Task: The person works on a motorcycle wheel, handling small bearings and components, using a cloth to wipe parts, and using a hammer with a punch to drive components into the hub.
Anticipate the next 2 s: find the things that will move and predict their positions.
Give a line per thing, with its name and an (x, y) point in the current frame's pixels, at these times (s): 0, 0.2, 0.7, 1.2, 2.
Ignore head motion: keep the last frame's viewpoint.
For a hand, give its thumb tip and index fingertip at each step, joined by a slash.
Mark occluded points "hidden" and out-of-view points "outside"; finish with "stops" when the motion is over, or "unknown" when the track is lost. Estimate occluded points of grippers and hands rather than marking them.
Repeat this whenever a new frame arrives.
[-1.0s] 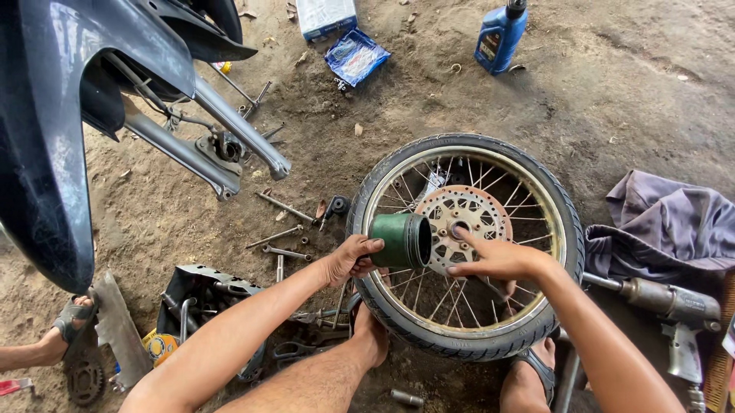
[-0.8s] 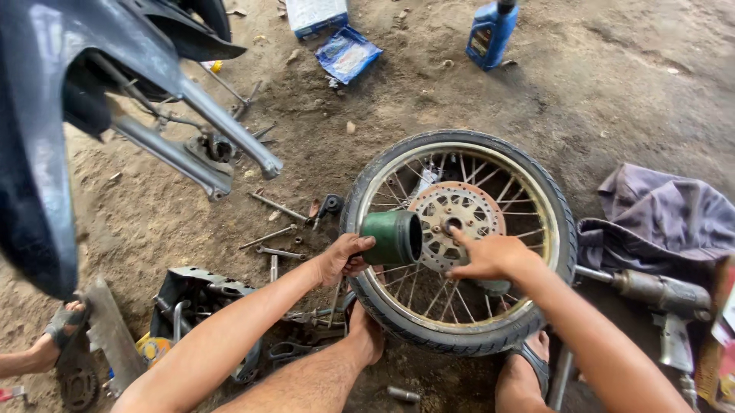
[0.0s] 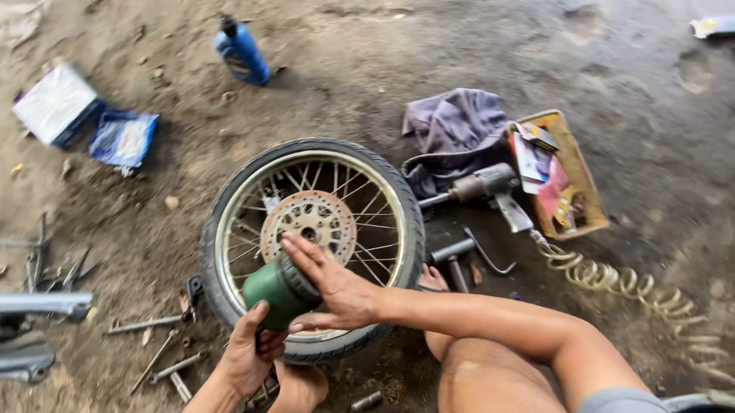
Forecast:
green plastic jar: (281, 291) (291, 284) (493, 258) (522, 285) (522, 285)
small metal bushing: hidden hidden (259, 286) (281, 245) (303, 236)
left hand: (267, 306)/(263, 329) (281, 300)/(279, 325) (248, 260)/(274, 270) (276, 247)/(285, 236) (303, 242)/(303, 240)
right hand: (295, 331)/(284, 243) (307, 310)/(294, 235) (487, 283)/(484, 223) (464, 192)/(462, 160) (396, 182)/(401, 161)

